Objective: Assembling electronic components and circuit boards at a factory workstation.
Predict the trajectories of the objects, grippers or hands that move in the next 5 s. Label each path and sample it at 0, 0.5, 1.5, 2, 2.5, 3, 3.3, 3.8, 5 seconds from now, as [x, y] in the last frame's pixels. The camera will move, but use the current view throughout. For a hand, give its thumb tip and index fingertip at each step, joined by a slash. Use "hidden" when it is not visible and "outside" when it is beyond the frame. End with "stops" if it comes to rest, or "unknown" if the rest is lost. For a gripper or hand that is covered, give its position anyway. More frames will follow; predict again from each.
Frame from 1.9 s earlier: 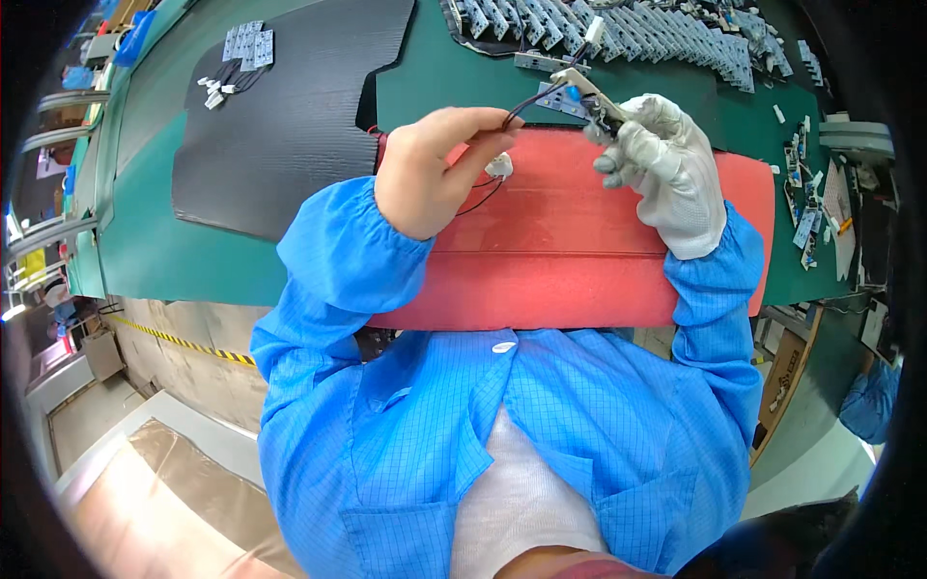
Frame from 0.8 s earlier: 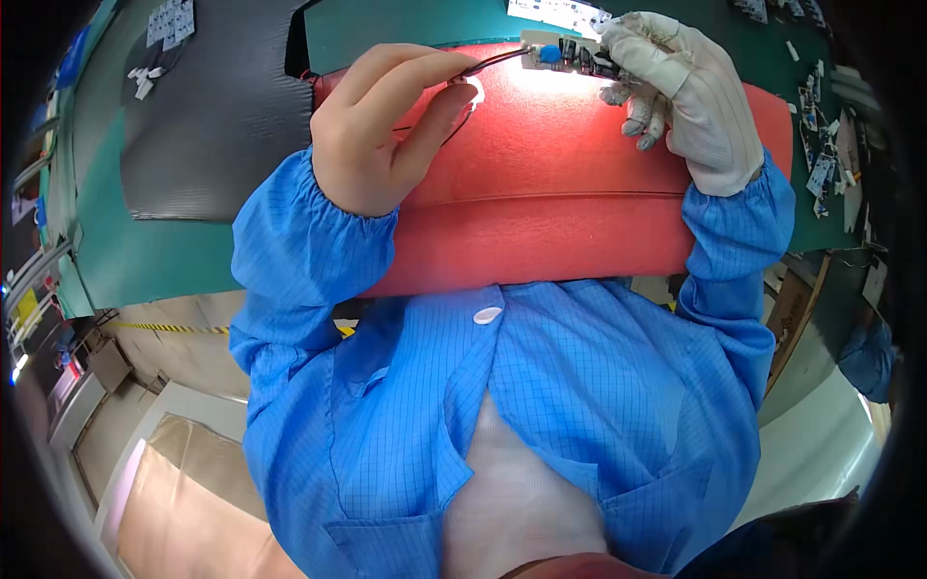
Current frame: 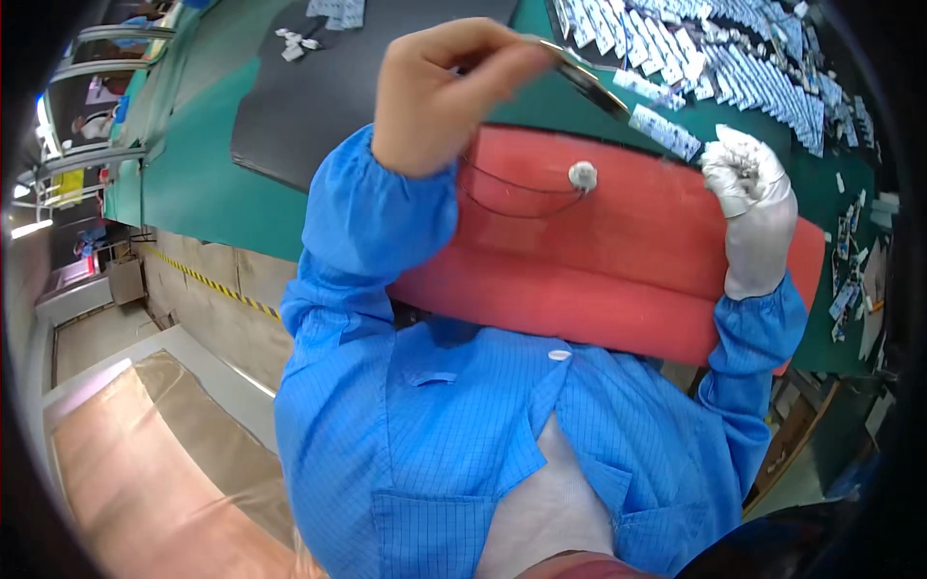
LED circuit board with wire lead: [591, 84] [353, 12] stops
LED circuit board with wire lead: [665, 132] [656, 172] [685, 116] [655, 194] [658, 159] [662, 144] [668, 157] [375, 27] [375, 23]
left hand: [529, 59]/[532, 57] [414, 50]/[413, 22] [596, 148]/[604, 142] [549, 171]/[559, 159] [580, 163]/[583, 151] [580, 162]/[582, 148] [639, 158]/[633, 166] [362, 54]/[363, 45] [410, 125]/[414, 107]
right hand: [717, 161]/[720, 131] [684, 185]/[683, 153] [722, 150]/[698, 124] [711, 201]/[704, 163] [694, 145]/[681, 166] [702, 145]/[687, 154] [739, 142]/[698, 143] [745, 169]/[720, 160] unknown

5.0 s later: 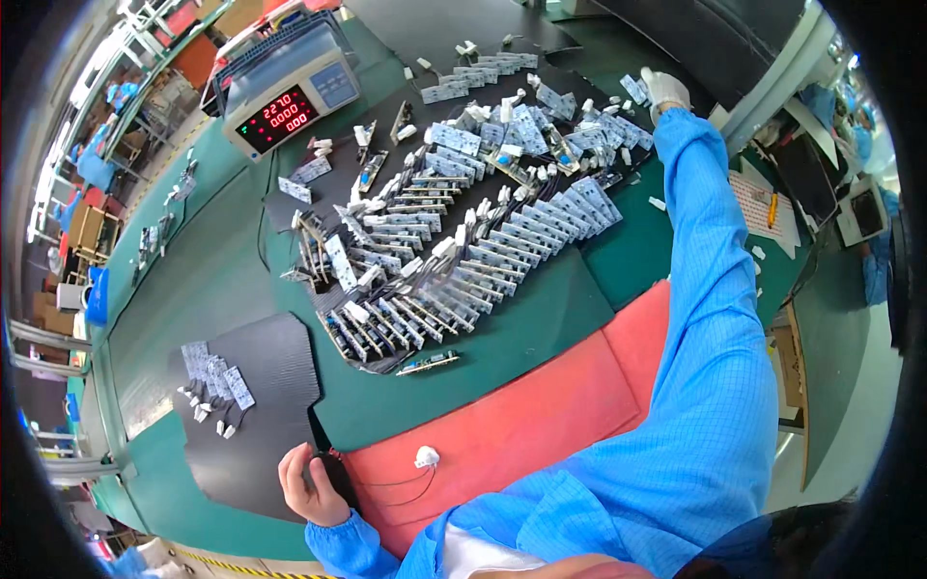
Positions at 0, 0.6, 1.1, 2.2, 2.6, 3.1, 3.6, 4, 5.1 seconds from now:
LED circuit board with wire lead: [429, 363] [429, 363] [429, 363] [385, 490] [396, 469] [379, 421] [400, 426] [408, 429] [418, 441]
bunch of LED circuit boards: [636, 90] [646, 48] [541, 299] [540, 325] stops
left hand: [309, 459]/[303, 446] [315, 465]/[309, 448] [349, 484]/[342, 475] [354, 477]/[327, 455] [367, 474]/[371, 461] [352, 424]/[348, 416] [372, 429]/[380, 420] [391, 435]/[392, 423] [413, 460]/[416, 446]
right hand: [641, 70]/[651, 80] [631, 50]/[641, 45] [531, 327]/[539, 267] [416, 510]/[399, 496] [433, 488]/[415, 473] [454, 468]/[425, 446] [456, 477]/[429, 433] [462, 472]/[431, 425] [494, 423]/[467, 406]

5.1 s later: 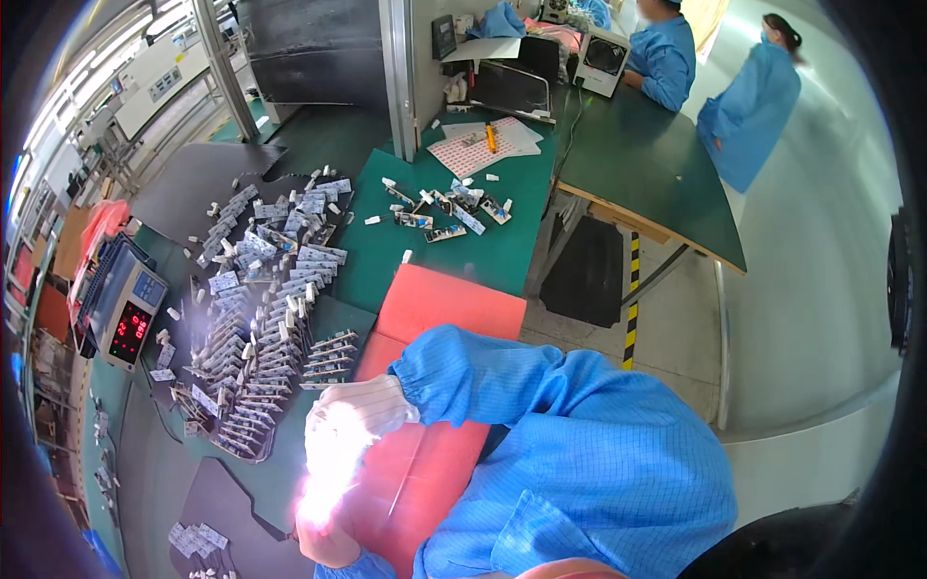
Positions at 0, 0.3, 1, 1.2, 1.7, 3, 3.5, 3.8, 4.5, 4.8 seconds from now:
left hand: [326, 504]/[321, 493] [304, 511]/[292, 499] [307, 508]/[298, 499] [308, 507]/[298, 499] [321, 507]/[318, 502] [310, 501]/[290, 494] [320, 507]/[309, 499] [321, 508]/[311, 499] [330, 506]/[321, 493] [329, 514]/[323, 500]
right hand: [351, 443]/[330, 445] [344, 477]/[318, 467] [350, 478]/[317, 469] [348, 477]/[315, 466] [339, 457]/[323, 452] [338, 459]/[320, 453] [346, 465]/[312, 450] [351, 468]/[317, 454] [346, 455]/[320, 451] [345, 453]/[326, 451]

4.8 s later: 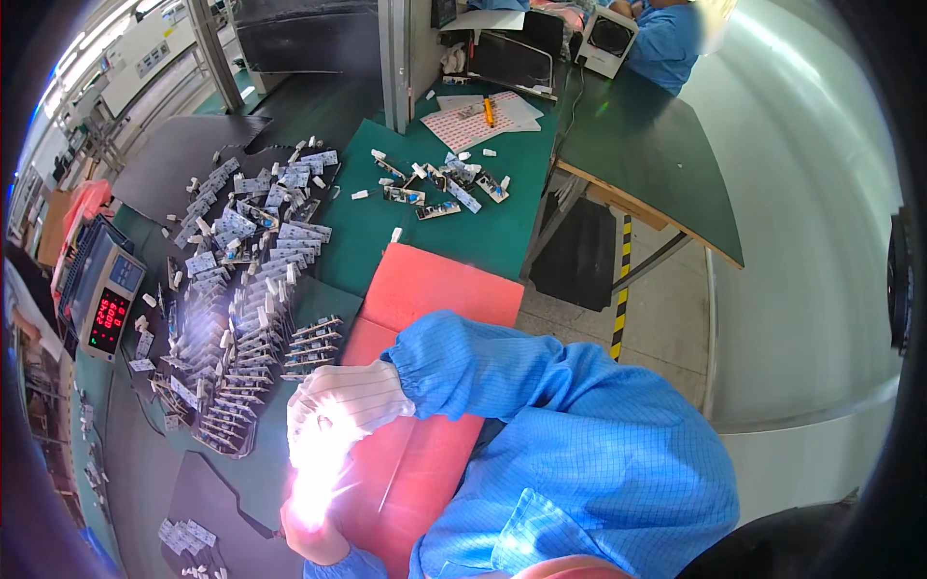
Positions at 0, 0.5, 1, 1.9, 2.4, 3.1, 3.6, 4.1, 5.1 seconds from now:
LED circuit board with wire lead: [316, 485] [322, 491] [306, 485] [318, 466] [313, 437] [309, 429] [329, 472] [339, 458] [201, 519]
left hand: [316, 510]/[309, 495] [312, 508]/[299, 495] [301, 507]/[295, 497] [315, 495]/[311, 486] [319, 491]/[305, 480] [326, 486]/[307, 478] [299, 480]/[311, 474] [321, 483]/[307, 479] [216, 538]/[200, 546]
right hand: [331, 449]/[311, 447] [335, 467]/[313, 458] [331, 470]/[300, 460] [336, 439]/[315, 426] [306, 412]/[316, 409] [310, 400]/[319, 395] [312, 376]/[307, 382] [307, 376]/[307, 374] [304, 383]/[310, 384]

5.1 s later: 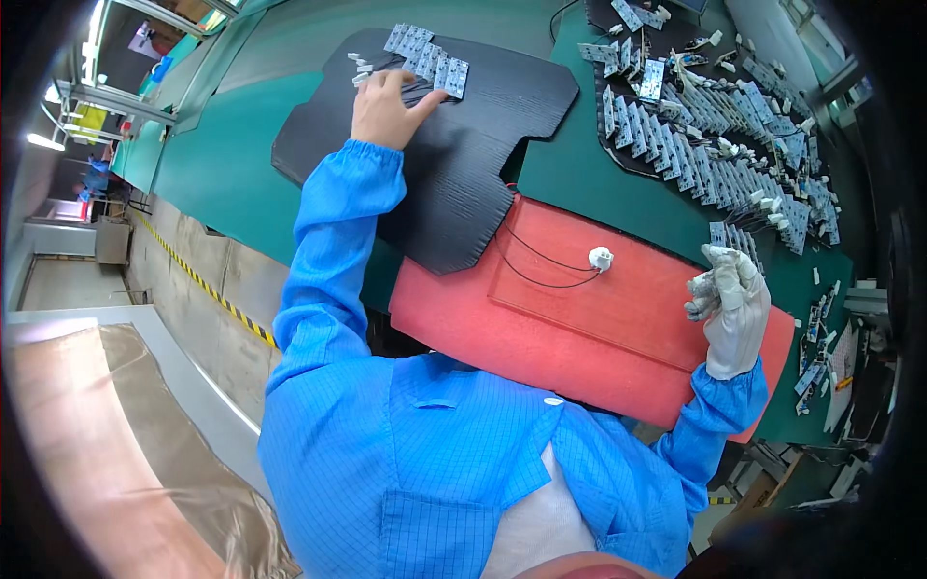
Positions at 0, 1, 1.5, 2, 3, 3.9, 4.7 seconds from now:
LED circuit board with wire lead: [718, 236] [718, 236] [727, 241] [592, 252] [590, 235] [632, 244] [631, 243]
small stack of wired circuit boards: [417, 51] [371, 50] [437, 49] stops
left hand: [436, 97]/[412, 76] [381, 57]/[378, 43] [499, 128]/[509, 109] [555, 213]/[580, 211] [540, 219]/[549, 209] [583, 231]/[578, 233] [583, 231]/[578, 232]
right hand: [727, 255]/[708, 250] [741, 251]/[732, 239] [728, 253]/[745, 247] [646, 302]/[640, 283] [676, 283]/[679, 250] [632, 285]/[637, 254] [632, 285]/[637, 252]

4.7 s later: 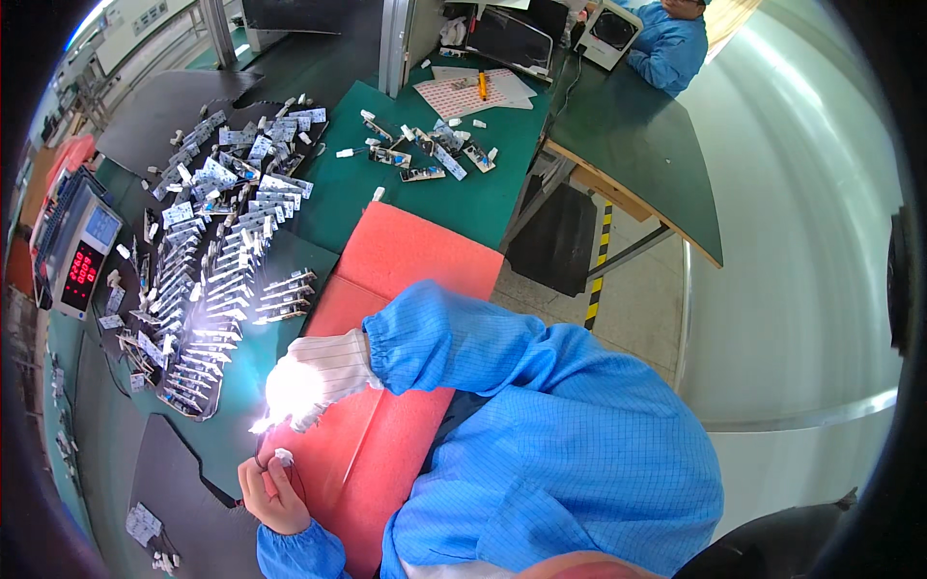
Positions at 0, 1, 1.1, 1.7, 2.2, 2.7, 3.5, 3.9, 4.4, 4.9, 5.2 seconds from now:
LED circuit board with wire lead: [278, 411] [269, 443] [269, 443] [264, 444] [265, 426] [272, 442] [282, 440] [284, 442] [286, 388] [284, 395] [282, 387]
left hand: [267, 458]/[270, 458] [270, 469]/[265, 463] [269, 468]/[264, 462] [266, 471]/[262, 466] [264, 468]/[255, 458] [273, 473]/[265, 464] [278, 478]/[265, 463] [279, 481]/[265, 463] [281, 451]/[271, 440] [285, 455]/[269, 445] [289, 452]/[271, 442]
right hand: [305, 432]/[280, 418] [292, 413]/[265, 394] [291, 411]/[264, 391] [284, 399]/[262, 396] [291, 429]/[256, 389] [289, 406]/[257, 394] [289, 404]/[264, 402] [291, 428]/[268, 409] [285, 377]/[275, 353] [277, 370]/[291, 370] [284, 363]/[290, 357]

